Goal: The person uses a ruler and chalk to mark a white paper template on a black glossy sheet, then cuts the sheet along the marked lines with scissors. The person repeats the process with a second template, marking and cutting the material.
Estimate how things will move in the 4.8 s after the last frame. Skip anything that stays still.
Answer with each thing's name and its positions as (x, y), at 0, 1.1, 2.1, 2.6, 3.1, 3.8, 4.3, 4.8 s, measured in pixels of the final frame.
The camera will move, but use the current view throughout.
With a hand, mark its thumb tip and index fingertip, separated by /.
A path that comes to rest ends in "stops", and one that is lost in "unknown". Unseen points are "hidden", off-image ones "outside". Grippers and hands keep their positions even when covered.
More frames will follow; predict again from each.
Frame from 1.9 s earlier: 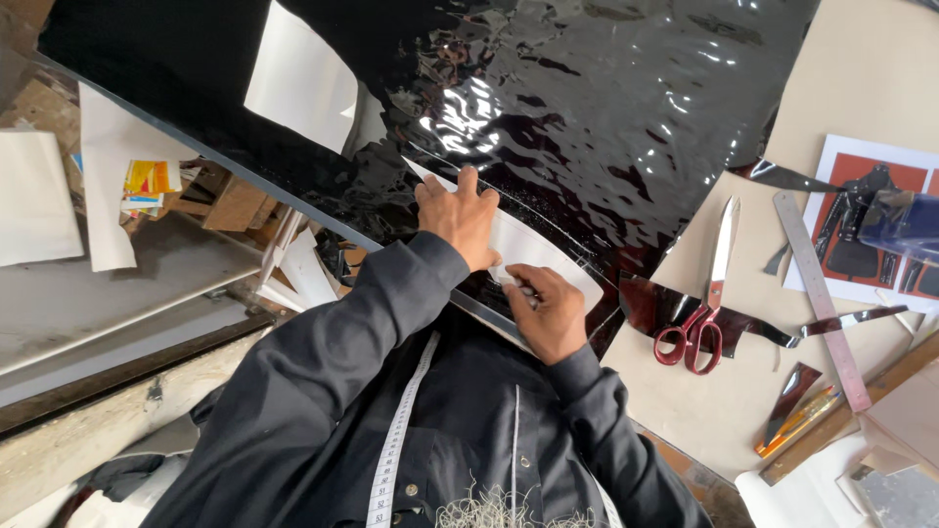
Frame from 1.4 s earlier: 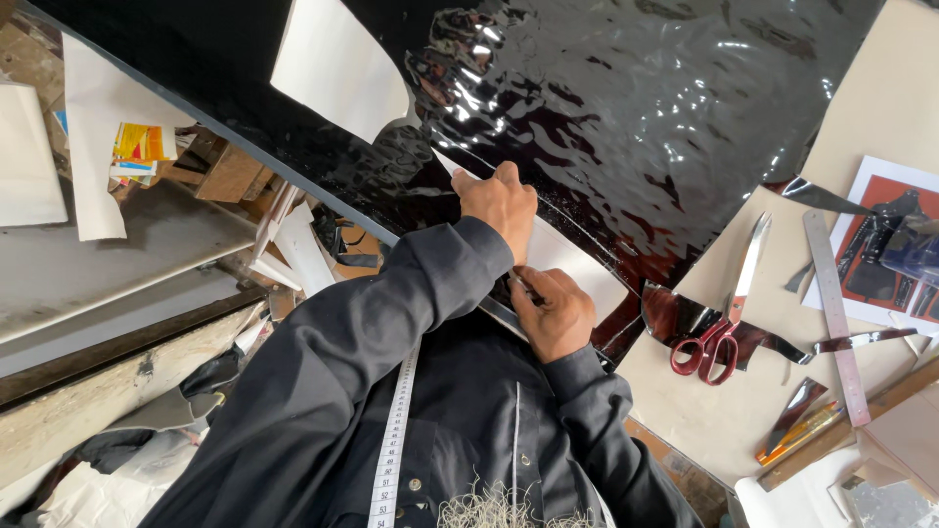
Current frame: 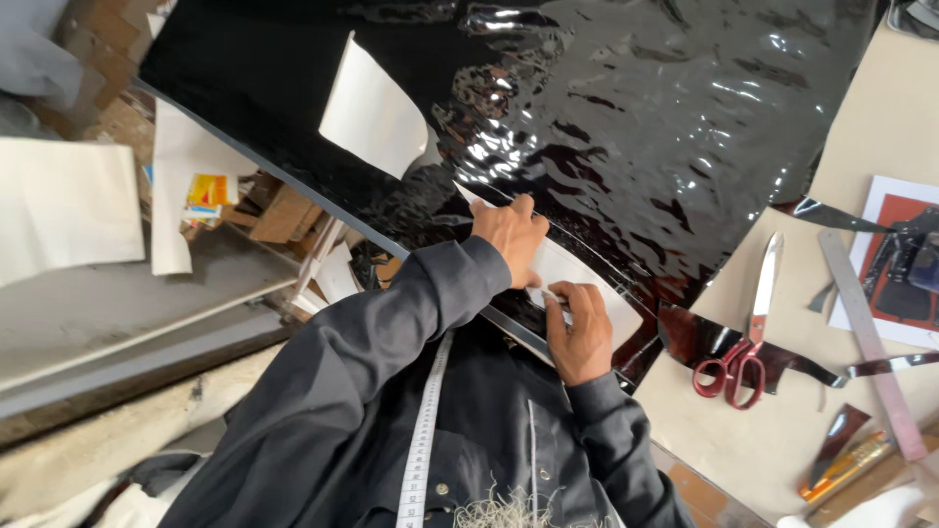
small white tailor's chalk: (540, 296) (555, 273) (461, 218) (460, 216) (466, 200) (449, 163) hidden hidden
left hand: (532, 285)/(527, 234) (444, 160)/(522, 236) (474, 184)/(501, 238) (474, 183)/(503, 240) (473, 182)/(500, 241) (465, 175)/(503, 237) (469, 163)/(501, 236) (468, 182)/(507, 237)
right hand: (549, 297)/(556, 287) (545, 275)/(564, 281) (465, 215)/(465, 228) (467, 218)/(461, 227) (458, 215)/(475, 207) (439, 182)/(452, 159) (396, 128)/(408, 114) (418, 147)/(427, 125)

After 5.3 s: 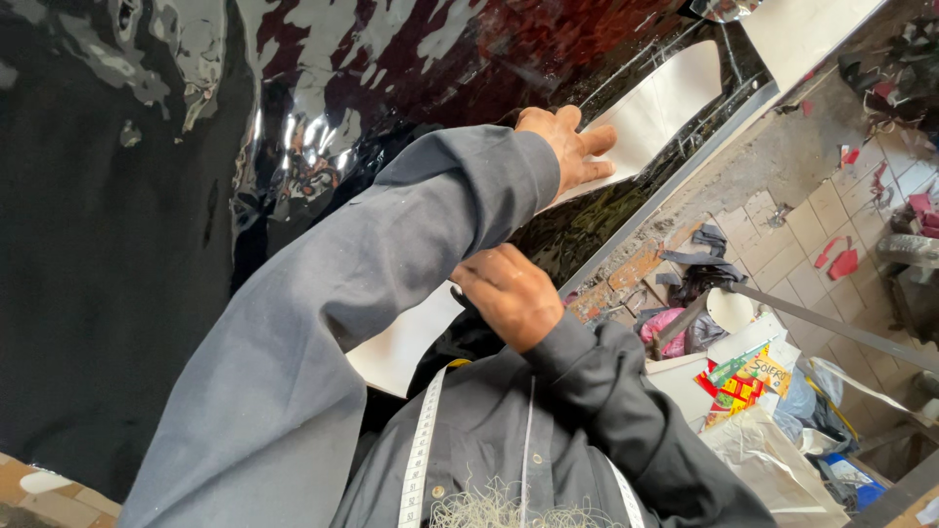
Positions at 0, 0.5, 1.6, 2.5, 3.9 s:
small white tailor's chalk: hidden (540, 233) hidden (484, 252) hidden
left hand: (527, 186)/(608, 170) (541, 189)/(604, 168) (557, 173)/(614, 164) (545, 169)/(611, 164) (544, 159)/(600, 144)
right hand: (473, 290)/(455, 270) (549, 240)/(549, 226) (494, 255)/(479, 241) (489, 257)/(494, 248) (692, 204)/(681, 192)

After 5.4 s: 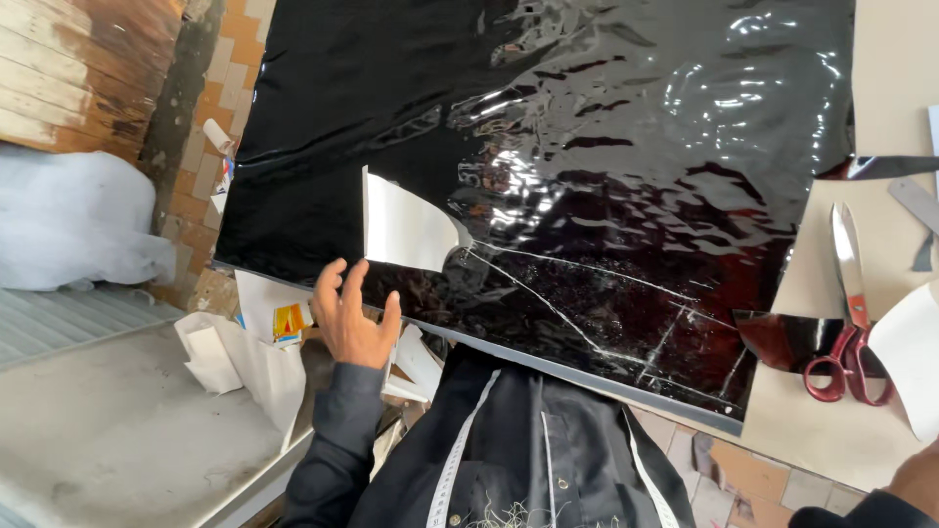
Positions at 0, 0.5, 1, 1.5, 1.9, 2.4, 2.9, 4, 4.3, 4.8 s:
long curved white paper template: (913, 337) (876, 298) stops
wide white paper template: (406, 226) (371, 263) (350, 275) (353, 275) (353, 271) (357, 274) (456, 316) (473, 318) (469, 319) (439, 312)
left hand: (393, 296)/(369, 266) (334, 266)/(338, 231) (312, 278)/(314, 243) (310, 281)/(313, 245) (314, 278)/(314, 239) (320, 282)/(320, 242) (408, 323)/(413, 285) (436, 319)/(429, 276) (434, 317)/(424, 279) (410, 311)/(398, 273)
right hand: (900, 374)/(919, 381) (409, 301)/(423, 246) (407, 299)/(421, 284) (425, 294)/(443, 290) (420, 293)/(440, 287) (431, 296)/(448, 291) (537, 336)/(556, 332) (553, 340)/(573, 335) (550, 340)/(571, 335) (605, 319)/(614, 319)

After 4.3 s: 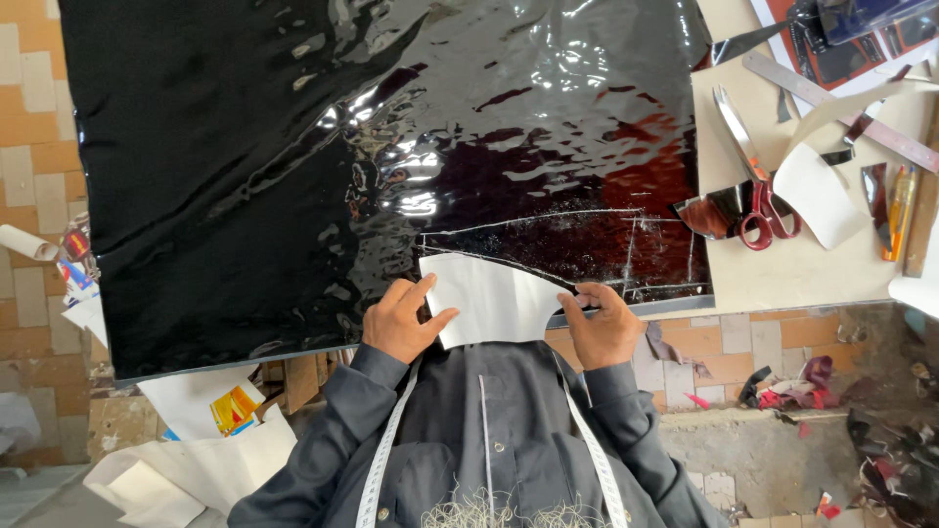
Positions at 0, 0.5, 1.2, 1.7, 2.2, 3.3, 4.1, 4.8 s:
long curved white paper template: (803, 179) (803, 179) (755, 155) (554, 245) (578, 276) (563, 232) outside outside
wide white paper template: (487, 301) (458, 303) (463, 318) (422, 292) (358, 285) (312, 261) (627, 163) (621, 154)
left hand: (453, 309)/(433, 276) (425, 311)/(402, 278) (371, 297)/(362, 275) (380, 305)/(348, 262) (331, 298)/(312, 269) (280, 296)/(267, 266) (587, 191)/(578, 159) (573, 184)/(569, 148)
right hand: (565, 298)/(580, 289) (614, 263)/(621, 260) (736, 210)/(743, 186) (528, 261)/(540, 215) (406, 314)/(429, 266) (502, 243)/(583, 231) outside (706, 147)/(725, 110)

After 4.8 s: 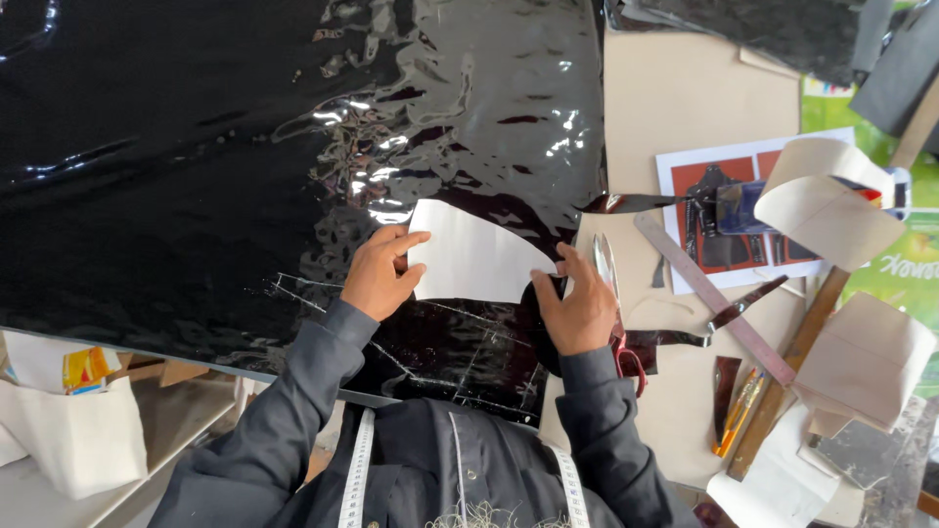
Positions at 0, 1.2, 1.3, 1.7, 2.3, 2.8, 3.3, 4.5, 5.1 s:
wide white paper template: (472, 255) (469, 243) (469, 242) (474, 242) (472, 248) (471, 234) stops
small white tailor's chalk: hidden hidden hidden hidden (585, 234) (555, 242) (485, 190) (478, 195) (523, 252)
left hand: (423, 269)/(428, 235) (420, 255)/(417, 206) (421, 254)/(417, 207) (407, 239)/(416, 224) (428, 257)/(480, 217) (473, 267)/(476, 216) (476, 274)/(476, 217) stops
right hand: (539, 274)/(563, 247) (552, 262)/(565, 272) (553, 261)/(564, 271) (552, 263)/(566, 272) (582, 246)/(578, 214) (522, 251)/(527, 226) (491, 198)/(479, 181) (484, 202)/(474, 186) (523, 258)/(521, 241)

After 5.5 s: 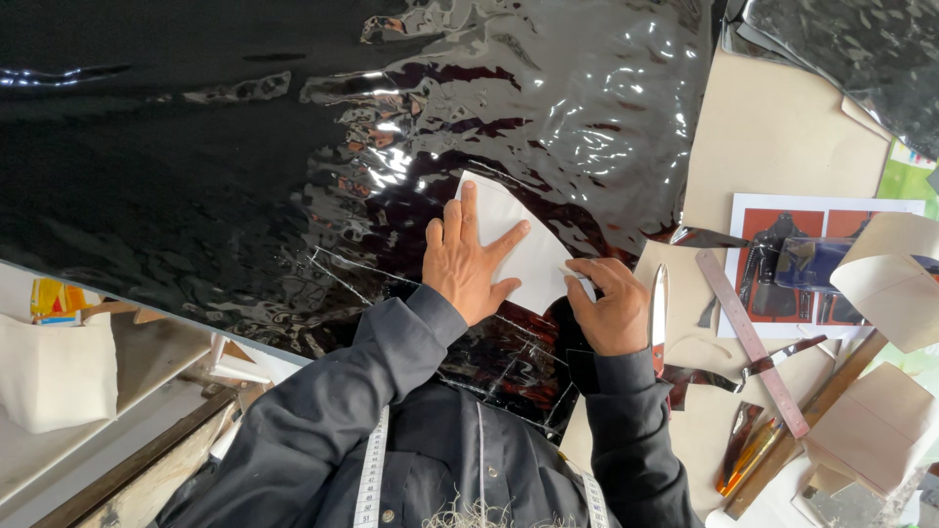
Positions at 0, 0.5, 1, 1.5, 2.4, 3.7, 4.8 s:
small white tailor's chalk: (574, 274) (575, 273) (578, 276) (582, 281) (577, 276) (515, 169) (556, 210)
left hand: (514, 281)/(526, 221) (514, 280)/(526, 220) (515, 280)/(526, 220) (513, 282)/(528, 223) (512, 280)/(523, 223) (500, 271)/(548, 251) (492, 277)/(554, 258)
right hand: (573, 280)/(573, 262) (573, 279)/(574, 261) (576, 282)/(577, 262) (578, 283)/(583, 268) (577, 283)/(579, 267) (523, 173)/(523, 153) (562, 218)/(563, 199)

